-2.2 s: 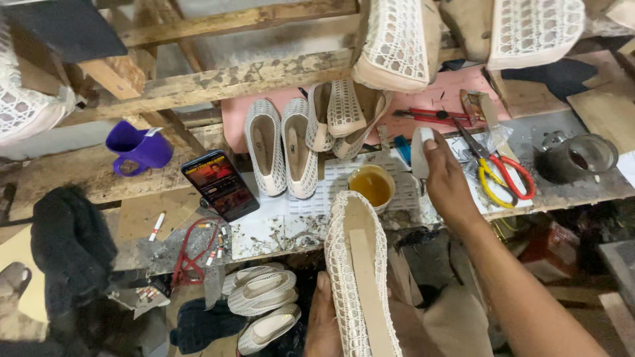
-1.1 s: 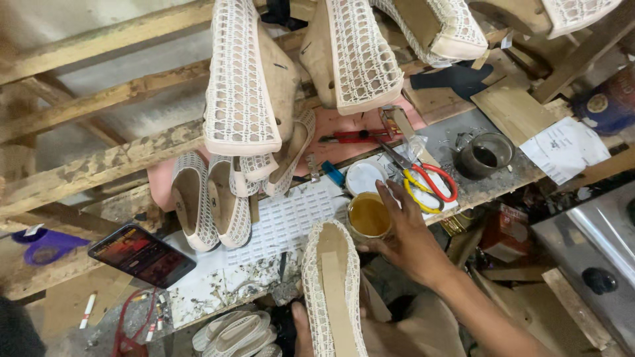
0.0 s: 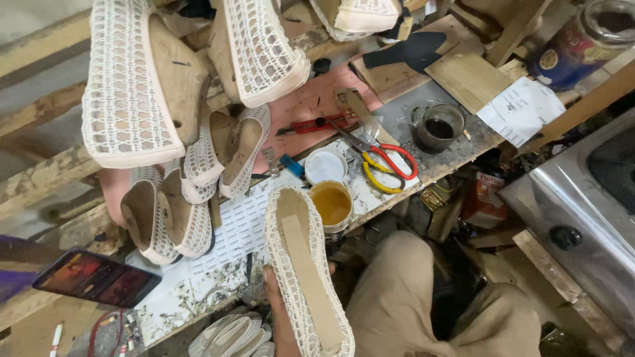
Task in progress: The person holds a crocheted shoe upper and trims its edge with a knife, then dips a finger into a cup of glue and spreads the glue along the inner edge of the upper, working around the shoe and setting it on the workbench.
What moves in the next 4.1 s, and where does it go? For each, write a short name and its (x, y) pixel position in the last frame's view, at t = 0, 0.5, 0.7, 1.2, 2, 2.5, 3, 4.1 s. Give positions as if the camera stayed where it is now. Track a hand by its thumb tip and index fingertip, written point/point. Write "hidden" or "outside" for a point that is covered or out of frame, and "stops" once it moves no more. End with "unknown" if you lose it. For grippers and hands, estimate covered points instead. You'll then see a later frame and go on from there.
cream crocheted shoe on a wooden last: (306, 276) (296, 274) (290, 273) (287, 276) (292, 270) (303, 267) (307, 270) (303, 276)
left hand: (263, 270)/(309, 254) (250, 270)/(295, 251) (244, 273)/(291, 254) (245, 281)/(279, 256) (258, 268)/(275, 241) (259, 247)/(301, 227) (274, 252)/(294, 219) (284, 255)/(290, 219)
right hand: (408, 347)/(400, 328) (419, 299)/(413, 275) (388, 264)/(385, 229) (324, 237)/(330, 206) (331, 229)/(333, 194) (346, 224)/(342, 204) (358, 218)/(354, 208) (341, 301)/(314, 276)

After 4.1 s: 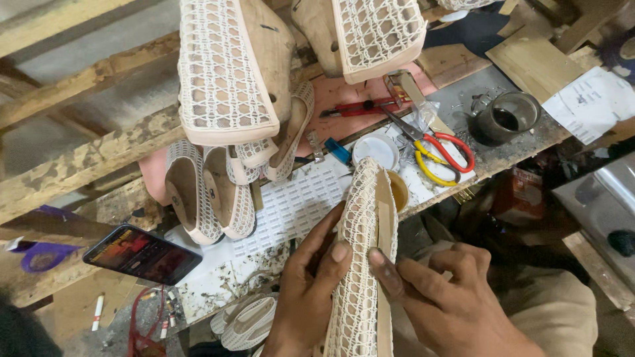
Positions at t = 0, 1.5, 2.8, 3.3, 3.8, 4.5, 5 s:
cream crocheted shoe on a wooden last: (363, 268) (371, 279) (331, 263) (345, 259) (352, 256) (364, 261) (360, 260)
left hand: (346, 244)/(345, 206) (356, 245)/(366, 218) (308, 270)/(314, 232) (318, 261)/(328, 221) (329, 253)/(332, 215) (344, 257)/(341, 218) (343, 254)/(338, 218)
right hand: (402, 295)/(379, 269) (405, 334)/(382, 317) (420, 218)/(389, 220) (404, 284)/(363, 250) (402, 304)/(367, 261) (429, 286)/(393, 251) (404, 325)/(380, 332)

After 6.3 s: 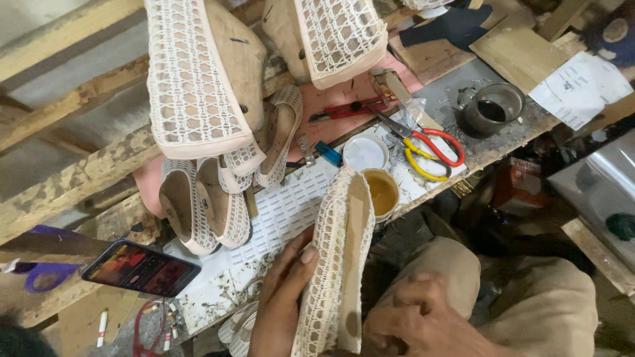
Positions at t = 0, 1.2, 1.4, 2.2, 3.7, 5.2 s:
cream crocheted shoe on a wooden last: (335, 268) (338, 255) (338, 256) (344, 255) (367, 272) (270, 290)
left hand: (310, 247)/(322, 224) (302, 235)/(320, 212) (309, 236)/(323, 212) (317, 230)/(330, 209) (339, 263)/(351, 229) (232, 311)/(230, 274)
right hand: (374, 335)/(350, 334) (387, 317)/(350, 289) (390, 301)/(356, 276) (390, 335)/(366, 331) (441, 265)/(395, 237) (375, 214)/(376, 190)

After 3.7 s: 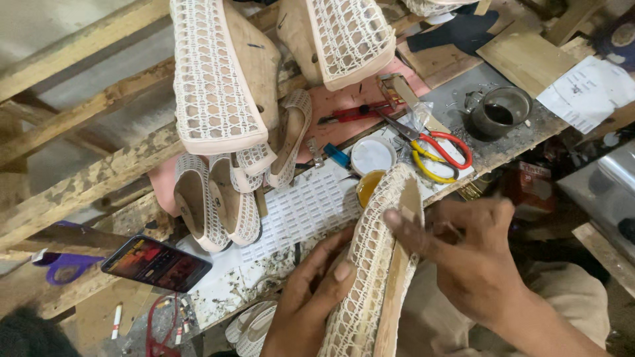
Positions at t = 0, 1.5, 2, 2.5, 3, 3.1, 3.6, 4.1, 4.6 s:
cream crocheted shoe on a wooden last: (375, 270) (279, 289) (318, 286) (331, 283) (335, 284) (338, 285) (336, 291) (338, 294) (340, 296)
left hand: (348, 260)/(360, 229) (242, 307)/(240, 273) (287, 273)/(313, 248) (329, 297)/(318, 261) (346, 307)/(331, 256) (344, 306)/(335, 256) (325, 279)/(327, 243) (315, 259)/(334, 245) (320, 260)/(350, 251)
right hand: (448, 265)/(403, 236) (383, 215)/(384, 192) (352, 322)/(351, 298) (378, 317)/(354, 304) (370, 294)/(365, 279) (384, 284)/(360, 272) (413, 268)/(372, 259) (403, 278)/(362, 263) (416, 272)/(370, 257)

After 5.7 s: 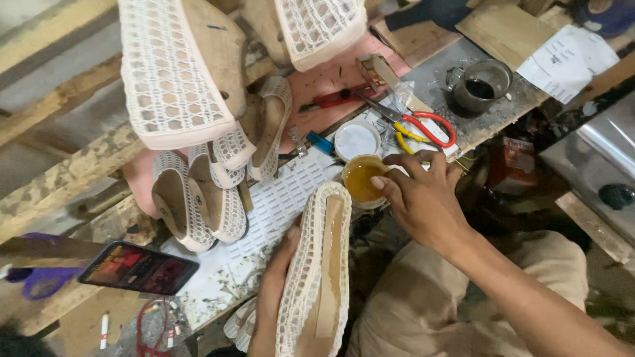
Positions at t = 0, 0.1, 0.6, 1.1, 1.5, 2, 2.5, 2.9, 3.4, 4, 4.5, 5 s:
cream crocheted shoe on a wooden last: (316, 278) (321, 277) (346, 267) (343, 261) (354, 279) (344, 287) (342, 288) (342, 271) (348, 257) (349, 249) (339, 253) (309, 250)
left hand: (293, 235)/(313, 217) (300, 224)/(317, 203) (322, 222)/(326, 190) (323, 211)/(323, 180) (327, 230)/(333, 195) (316, 240)/(325, 204) (316, 245)/(318, 205) (323, 231)/(317, 195) (331, 214)/(325, 182) (328, 213)/(338, 186) (318, 214)/(343, 194) (274, 234)/(298, 216)
right hand: (379, 188)/(380, 179) (384, 187)/(385, 180) (399, 246)/(375, 189) (408, 273)/(377, 220) (415, 300)/(383, 246) (409, 299)/(372, 251) (404, 268)/(380, 210) (398, 247)/(370, 196) (402, 261)/(384, 225) (418, 273)/(374, 246) (409, 263)/(362, 244) (364, 215)/(371, 178)

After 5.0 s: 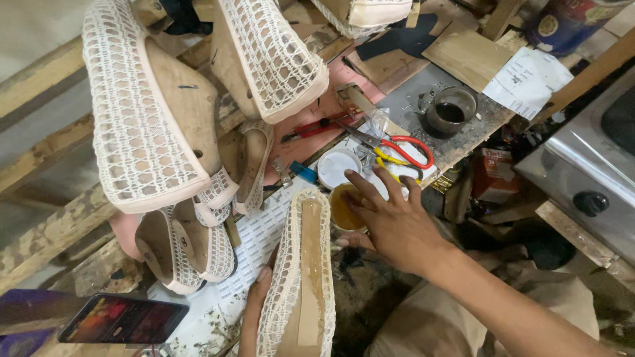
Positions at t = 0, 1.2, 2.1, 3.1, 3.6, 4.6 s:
cream crocheted shoe on a wooden last: (300, 280) (326, 276) (327, 267) (345, 284) (345, 283) (309, 277)
left hand: (263, 268)/(286, 245) (298, 270)/(295, 227) (309, 266)/(290, 216) (313, 281)/(321, 235) (311, 282)/(327, 238) (277, 265)/(302, 244)
right hand: (351, 241)/(355, 203) (387, 272)/(357, 227) (388, 312)/(364, 268) (417, 288)/(368, 274) (402, 307)/(368, 310) (367, 318)/(322, 292)

